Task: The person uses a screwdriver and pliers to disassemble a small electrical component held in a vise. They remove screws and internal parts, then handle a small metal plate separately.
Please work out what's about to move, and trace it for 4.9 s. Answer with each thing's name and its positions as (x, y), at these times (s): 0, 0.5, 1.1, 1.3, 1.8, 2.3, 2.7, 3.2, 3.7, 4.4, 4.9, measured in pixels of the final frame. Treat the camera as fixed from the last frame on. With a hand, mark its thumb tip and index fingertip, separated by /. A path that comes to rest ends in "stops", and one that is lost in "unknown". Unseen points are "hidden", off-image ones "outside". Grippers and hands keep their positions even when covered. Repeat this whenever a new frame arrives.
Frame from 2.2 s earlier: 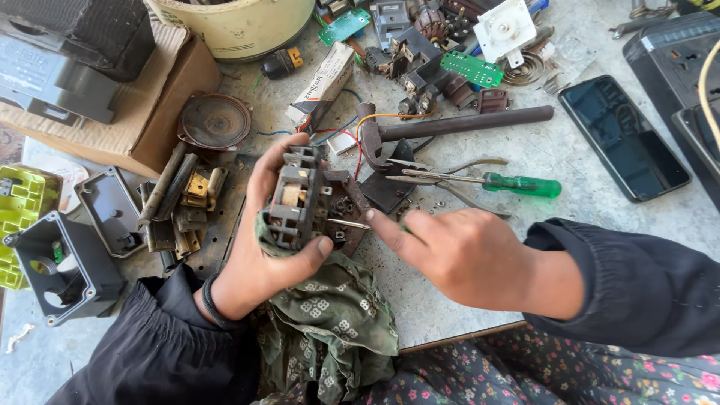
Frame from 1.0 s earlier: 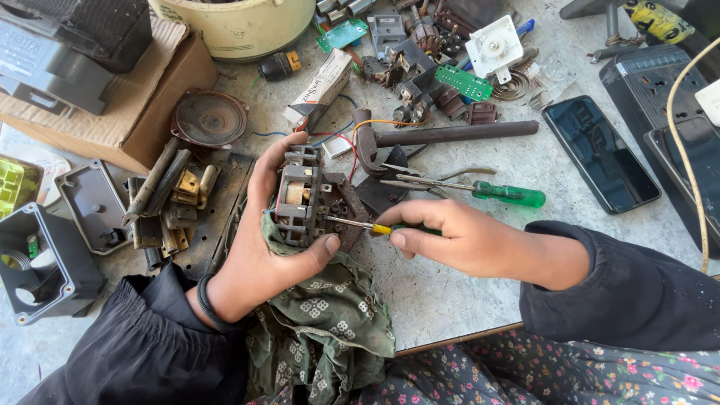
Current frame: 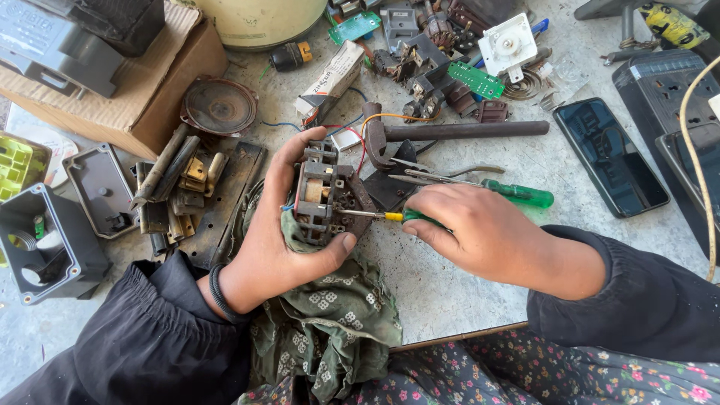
dark grey electrical contactor: (321, 194) (311, 186) (311, 184) (309, 184) (316, 185) (314, 185) (315, 185) (322, 190) stops
left hand: (347, 241)/(313, 132) (341, 232)/(303, 124) (342, 232)/(302, 125) (341, 233)/(300, 125) (347, 235)/(307, 128) (346, 232)/(306, 126) (347, 235)/(307, 128) (353, 241)/(318, 132) (352, 240)/(317, 131) (354, 243)/(322, 134) (354, 245)/(322, 136)
right hand: (410, 233)/(414, 207) (420, 220)/(410, 204) (422, 232)/(403, 200) (426, 226)/(405, 200) (419, 234)/(407, 202) (410, 231)/(414, 198) (423, 229)/(408, 207) (415, 237)/(418, 210) (417, 230)/(419, 199) (431, 231)/(410, 207) (424, 234)/(399, 203)

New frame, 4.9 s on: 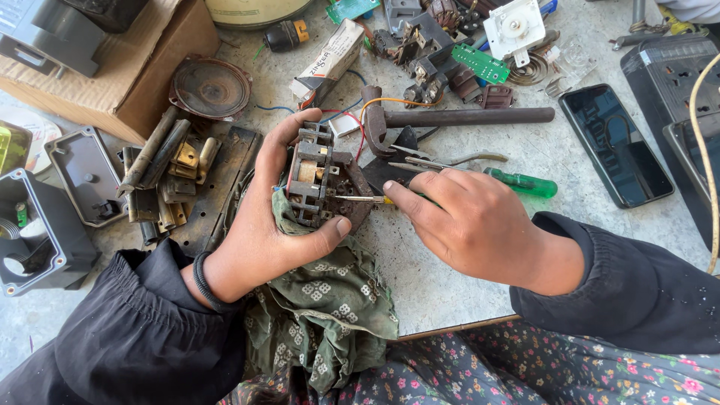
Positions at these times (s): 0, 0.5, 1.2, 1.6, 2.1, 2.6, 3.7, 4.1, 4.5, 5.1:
green screwdriver with yellow collar: (388, 200) (408, 190) (382, 192) (402, 186) (398, 182) (561, 58) (405, 220) (404, 220) (395, 224) (400, 212)
dark grey electrical contactor: (313, 174) (305, 169) (310, 167) (307, 170) (303, 170) (301, 169) (296, 173) (297, 174) (293, 172) (305, 180)
left hand: (343, 229)/(309, 113) (338, 220)/(299, 108) (345, 221)/(302, 111) (340, 223)/(298, 110) (337, 224)/(295, 108) (335, 226)/(294, 107) (315, 226)/(294, 105) (320, 226)/(294, 115) (313, 223)/(289, 111) (329, 239)/(302, 120)
right hand: (416, 217)/(391, 185) (422, 216)/(387, 186) (409, 212)/(384, 174) (413, 205)/(382, 177) (416, 188)/(406, 169) (543, 51)/(529, 31) (436, 222)/(405, 214) (437, 224)/(404, 212) (425, 231)/(395, 215) (422, 226)/(395, 202)

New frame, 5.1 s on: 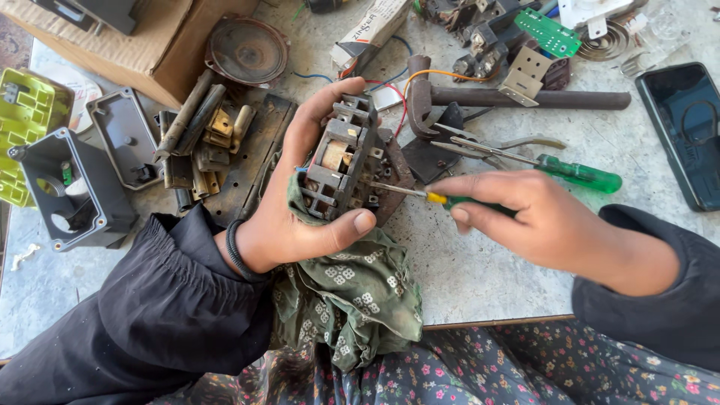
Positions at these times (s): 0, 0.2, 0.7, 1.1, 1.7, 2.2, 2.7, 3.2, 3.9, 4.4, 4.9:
green screwdriver with yellow collar: (443, 200) (443, 182) (479, 175) stops
dark grey electrical contactor: (343, 158) (341, 154) (343, 140) (327, 138) (333, 147) (343, 149) (351, 148) stops
green patterned cloth: (347, 281) (346, 279) (343, 270) (330, 261) (325, 258) (330, 252) (356, 198) stops
small bent metal plate with holes: (524, 77) (524, 77) (524, 77) (524, 77) (660, 55) (597, 47) (578, 57) (568, 66) hidden hidden (658, 276)
left hand: (363, 222)/(344, 94) (366, 214)/(340, 89) (365, 185)/(334, 92) (315, 142)/(305, 98) (311, 126)/(308, 116) (326, 119)/(326, 104) (507, 222)/(526, 147) (527, 181)/(557, 133) (532, 177)/(559, 129) (538, 177)/(562, 130) (550, 175)/(578, 131)
right hand: (459, 215)/(432, 188) (467, 200)/(439, 178) (535, 139)/(547, 125) (505, 125)/(521, 99) outside/(697, 2) (606, 61)/(603, 45) (582, 71)/(577, 63) (585, 79)/(575, 70) (593, 128)/(584, 109) (605, 145)/(587, 122) (699, 271)/(668, 256)

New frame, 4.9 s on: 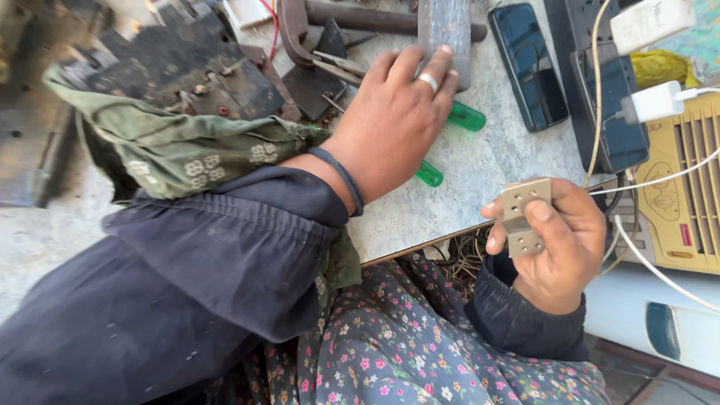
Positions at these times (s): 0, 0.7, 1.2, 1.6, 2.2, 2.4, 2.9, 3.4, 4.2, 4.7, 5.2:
small bent metal plate with holes: (525, 217) (508, 204) (501, 197) (495, 196) (493, 203) (493, 205) (486, 191) (505, 154) (489, 179) (495, 173) (473, 74)
left hand: (431, 121)/(456, 73) (486, 183)/(486, 177) (470, 172)/(476, 172) (463, 170)/(468, 172) (464, 172)/(467, 176) (466, 173)/(468, 180) (470, 165)/(466, 167) (477, 136)/(471, 137) (483, 176)/(493, 136) (431, 120)/(463, 56) (421, 125)/(424, 90)
right hand: (541, 205)/(519, 193) (526, 207)/(505, 202) (514, 200)/(505, 187) (507, 196)/(506, 174) (506, 207)/(514, 180) (507, 210)/(520, 180) (499, 208)/(511, 158) (513, 188)/(525, 163) (493, 207)/(506, 163) (486, 178)/(495, 161) (471, 86)/(465, 66)

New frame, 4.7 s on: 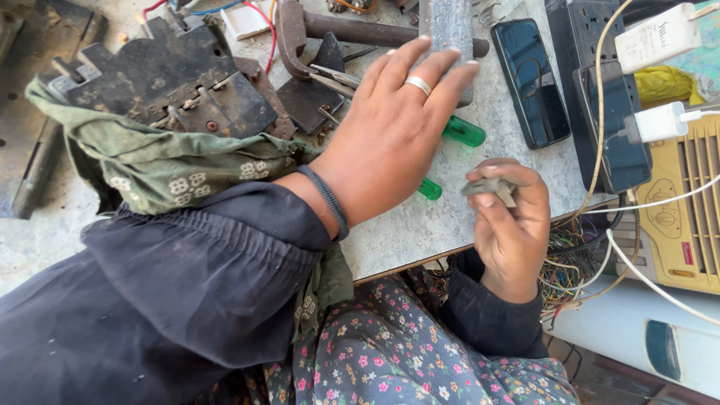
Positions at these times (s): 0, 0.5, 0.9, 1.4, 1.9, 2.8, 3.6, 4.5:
small bent metal plate with holes: (492, 190) (474, 86) (454, 79) (455, 81) (471, 62) (488, 70) (503, 220) (482, 232)
left hand: (428, 132)/(465, 68) (418, 136)/(422, 100) (418, 137)/(428, 100) (417, 139)/(421, 113) (418, 137)/(418, 118) (418, 141)/(422, 115) (481, 233)/(516, 180) (497, 209)/(482, 210)
right hand: (481, 194)/(492, 177) (471, 98)/(466, 77) (465, 84)/(461, 70) (471, 83)/(463, 72) (477, 81)/(470, 70) (483, 87)/(485, 76) (519, 223)/(498, 201) (496, 228)/(484, 193)

